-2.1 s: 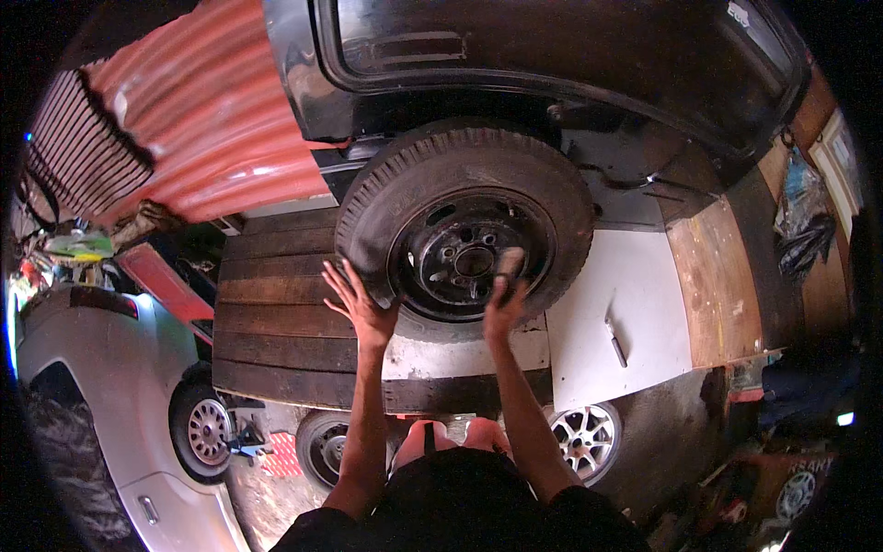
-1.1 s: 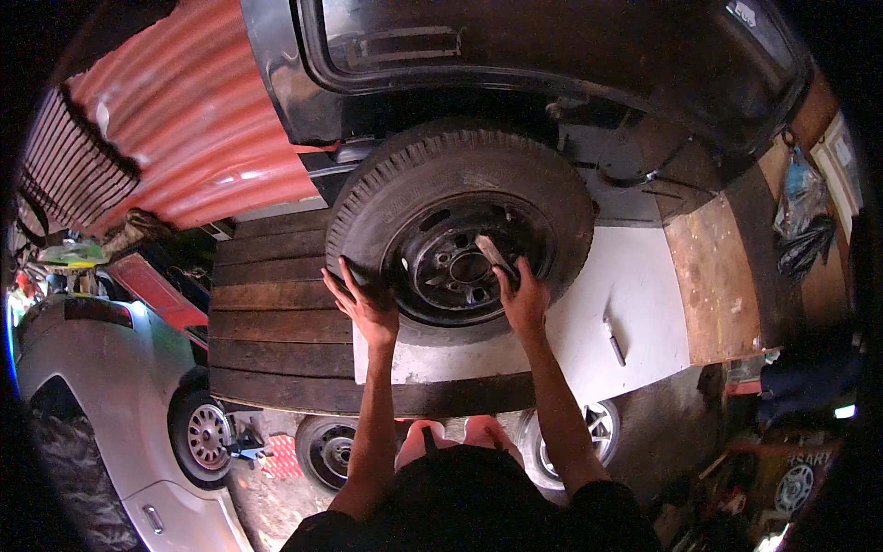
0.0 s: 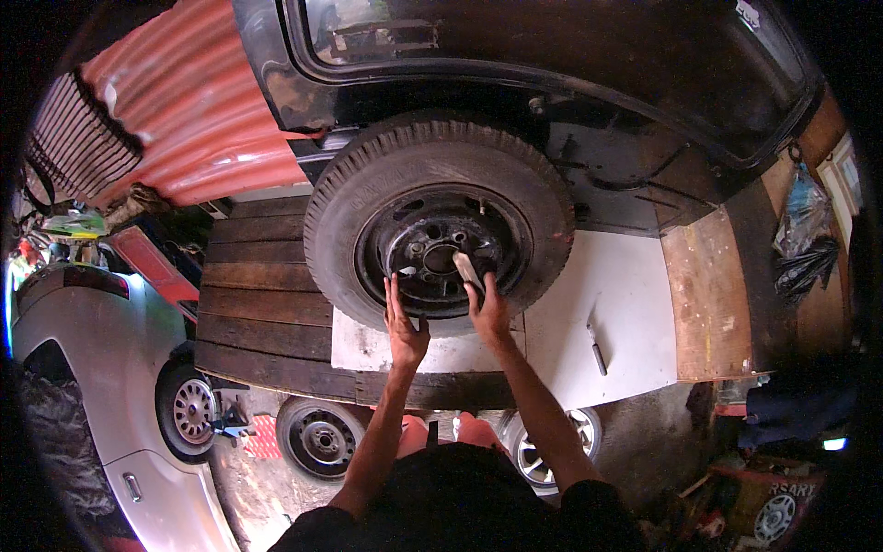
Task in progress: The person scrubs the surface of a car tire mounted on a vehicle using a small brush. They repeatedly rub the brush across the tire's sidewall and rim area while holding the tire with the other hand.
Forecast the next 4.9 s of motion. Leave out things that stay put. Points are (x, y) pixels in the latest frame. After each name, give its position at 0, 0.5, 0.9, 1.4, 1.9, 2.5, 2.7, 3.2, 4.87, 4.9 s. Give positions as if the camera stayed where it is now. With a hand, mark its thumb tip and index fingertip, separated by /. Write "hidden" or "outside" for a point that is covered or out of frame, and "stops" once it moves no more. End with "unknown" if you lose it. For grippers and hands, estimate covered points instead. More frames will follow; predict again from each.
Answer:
small wooden scrub brush: (466, 270) (512, 256) (470, 258) (468, 258) (479, 267) (477, 277) (463, 251) (436, 264) (422, 270) (434, 262)
left hand: (421, 318)/(394, 278) (418, 314)/(383, 276) (411, 316)/(384, 281) (411, 319)/(381, 275) (412, 318)/(384, 276) (413, 309)/(382, 267) (406, 315)/(378, 270) (404, 311)/(385, 265) (345, 289)/(313, 264) (342, 286)/(299, 261)
right hand: (468, 286)/(482, 279) (506, 275)/(519, 264) (467, 277)/(480, 271) (466, 276)/(476, 271) (475, 287)/(486, 274) (475, 292)/(487, 277) (461, 272)/(475, 259) (426, 282)/(440, 270) stops

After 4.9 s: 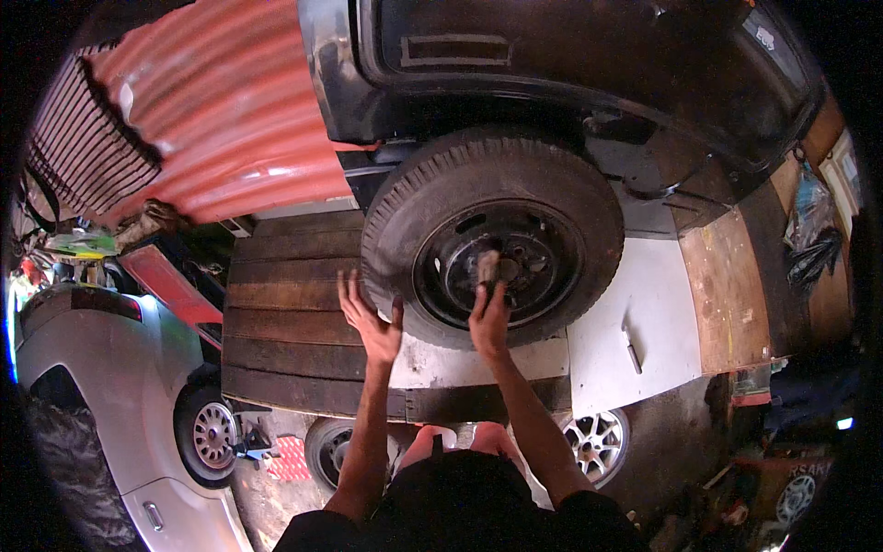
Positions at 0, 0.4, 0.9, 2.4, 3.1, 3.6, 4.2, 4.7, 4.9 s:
small wooden scrub brush: (488, 269) (490, 259) (483, 256) (487, 303) (479, 277) (469, 268) (478, 283) (477, 263) (483, 280)
left hand: (400, 296)/(355, 272) (420, 279)/(356, 249) (414, 282)/(353, 254) stops
right hand: (476, 290)/(494, 276) (477, 277)/(493, 265) (470, 278)/(489, 264) (488, 316)/(500, 307) (483, 295)/(496, 275) (470, 290)/(486, 273) (477, 302)/(494, 284) (475, 285)/(494, 267) (483, 298)/(500, 280)

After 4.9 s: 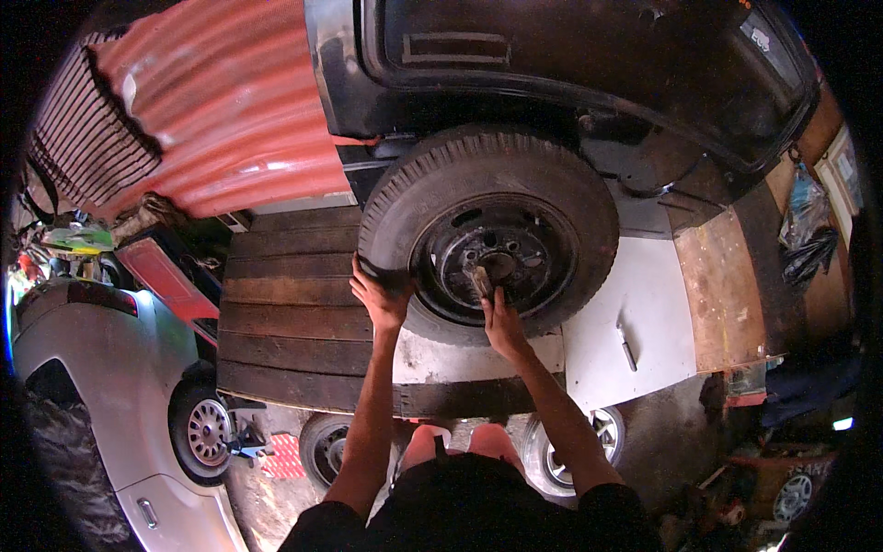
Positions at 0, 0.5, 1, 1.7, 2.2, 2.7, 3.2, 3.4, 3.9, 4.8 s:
small wooden scrub brush: (481, 283) (482, 284) (480, 283) (474, 289) (493, 275) (516, 265) (497, 272) (483, 284) (527, 298) (544, 289)
left hand: (413, 280)/(355, 258) (412, 287)/(351, 260) (412, 320)/(383, 293) (417, 331)/(407, 307) (425, 328)/(423, 308) (406, 325)/(404, 310) (407, 326)/(407, 311) (408, 333)/(413, 320) (420, 333)/(424, 323) (442, 354)/(447, 342)
right hand: (481, 300)/(498, 283) (481, 307)/(498, 294) (480, 305)/(496, 290) (474, 306)/(489, 292) (482, 292)/(502, 277) (503, 274)/(504, 272) (487, 289)/(497, 283) (475, 292)/(491, 287) (520, 315)/(538, 306) (542, 303)/(553, 297)

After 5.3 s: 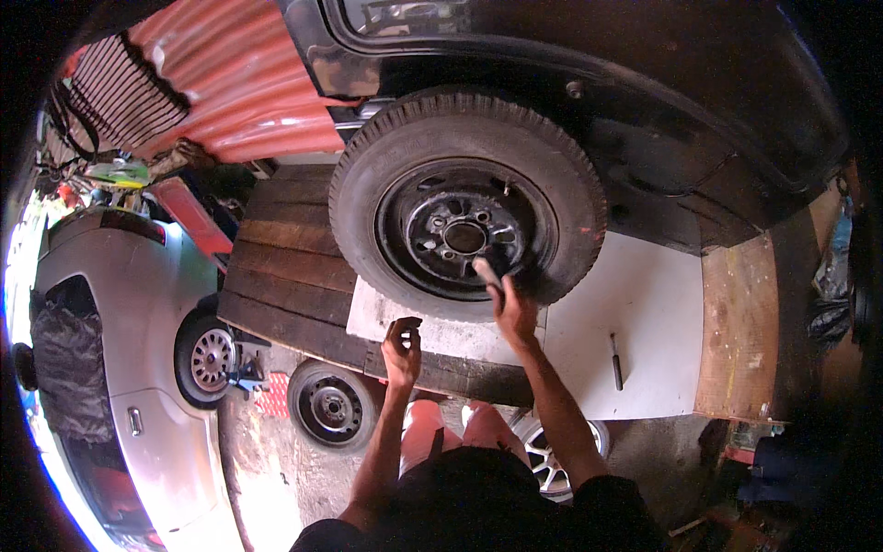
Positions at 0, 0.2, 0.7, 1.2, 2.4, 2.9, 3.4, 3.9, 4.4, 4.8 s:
small wooden scrub brush: (487, 275) (488, 257) (494, 276) (494, 271) (488, 262) (457, 304) (503, 259) (503, 267) (484, 273) (484, 275)
left hand: (411, 332)/(416, 321) (404, 345)/(407, 336) (415, 349)/(420, 340) (421, 355)/(424, 345) (423, 369)/(424, 360) (417, 379)/(418, 371) (406, 385)/(406, 376) (406, 353)/(396, 339) (379, 263)/(327, 230) (378, 267)/(338, 231)
right hand: (489, 287)/(502, 273) (489, 275)/(501, 265) (497, 292)/(504, 280) (496, 288)/(500, 282) (486, 280)/(496, 271) (461, 323)/(477, 310) (493, 281)/(504, 276) (498, 286)/(514, 277) (465, 286)/(476, 284) (468, 281)/(473, 277)

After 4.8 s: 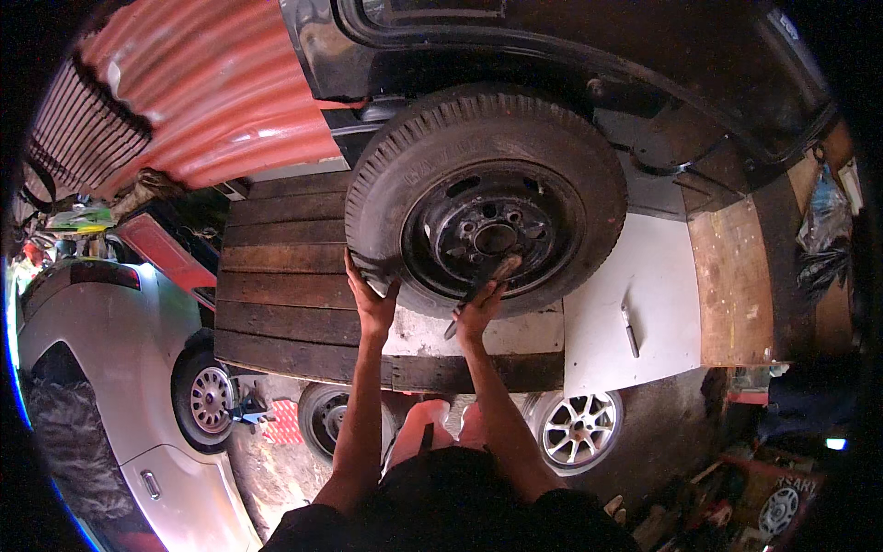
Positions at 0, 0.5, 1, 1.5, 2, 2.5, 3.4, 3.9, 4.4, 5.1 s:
small wooden scrub brush: (504, 270) (518, 262) (476, 278) (499, 262) (510, 227) (485, 261) (465, 228) (473, 272) (464, 270) (461, 266)
left hand: (397, 280)/(348, 248) (393, 293)/(350, 257) (399, 301)/(355, 267) (448, 351)/(398, 334) (455, 363)/(408, 352) (456, 372)/(409, 361) (441, 362)/(402, 348) (443, 361)/(408, 345) (437, 373)/(402, 357) (444, 352)/(410, 332)
right hand: (491, 279)/(491, 273) (505, 277)/(502, 270) (479, 290)/(475, 286) (498, 278)/(501, 264) (507, 252)/(510, 240) (497, 290)/(505, 264) (471, 260)/(479, 239) (475, 294)/(484, 280) (469, 294)/(475, 282) (469, 289)/(475, 273)

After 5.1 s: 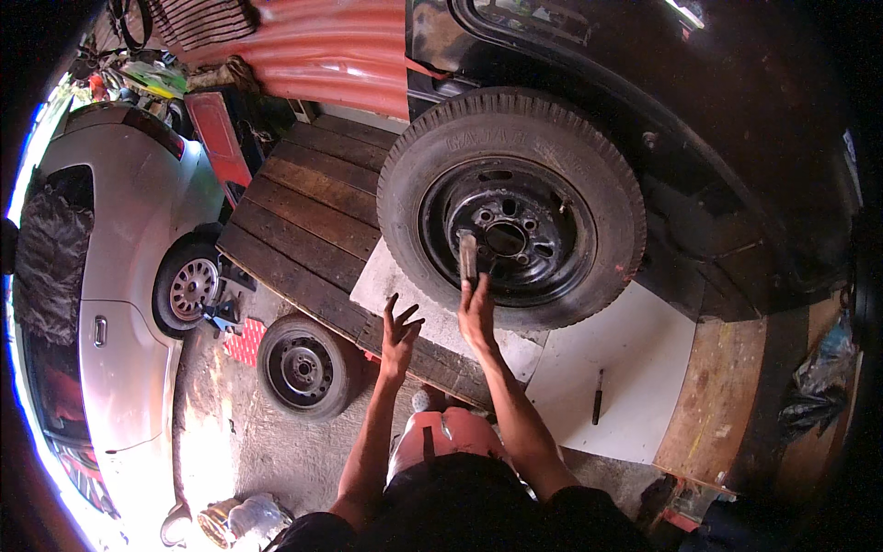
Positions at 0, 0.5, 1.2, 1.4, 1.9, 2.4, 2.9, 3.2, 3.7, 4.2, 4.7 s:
small wooden scrub brush: (468, 257) (478, 276) (495, 265) (475, 288) (482, 266) (465, 288) (472, 255) (467, 267) (455, 268) (469, 290) (501, 285)
left hand: (417, 327)/(395, 295) (412, 328)/(390, 296) (417, 343)/(394, 315) (424, 345)/(400, 318) (419, 361)/(390, 339) (419, 355)/(389, 332) (419, 357)/(390, 335) (414, 360)/(385, 340) (426, 362)/(399, 340) stops
right hand: (466, 280)/(478, 269) (472, 299)/(482, 293) (488, 292)/(501, 279) (475, 312)/(488, 296) (465, 299)/(483, 285) (468, 310)/(483, 291) (483, 285)/(486, 268) (483, 292)/(487, 274) (472, 283)/(476, 264) (474, 318)/(488, 295) (502, 309)/(512, 293)

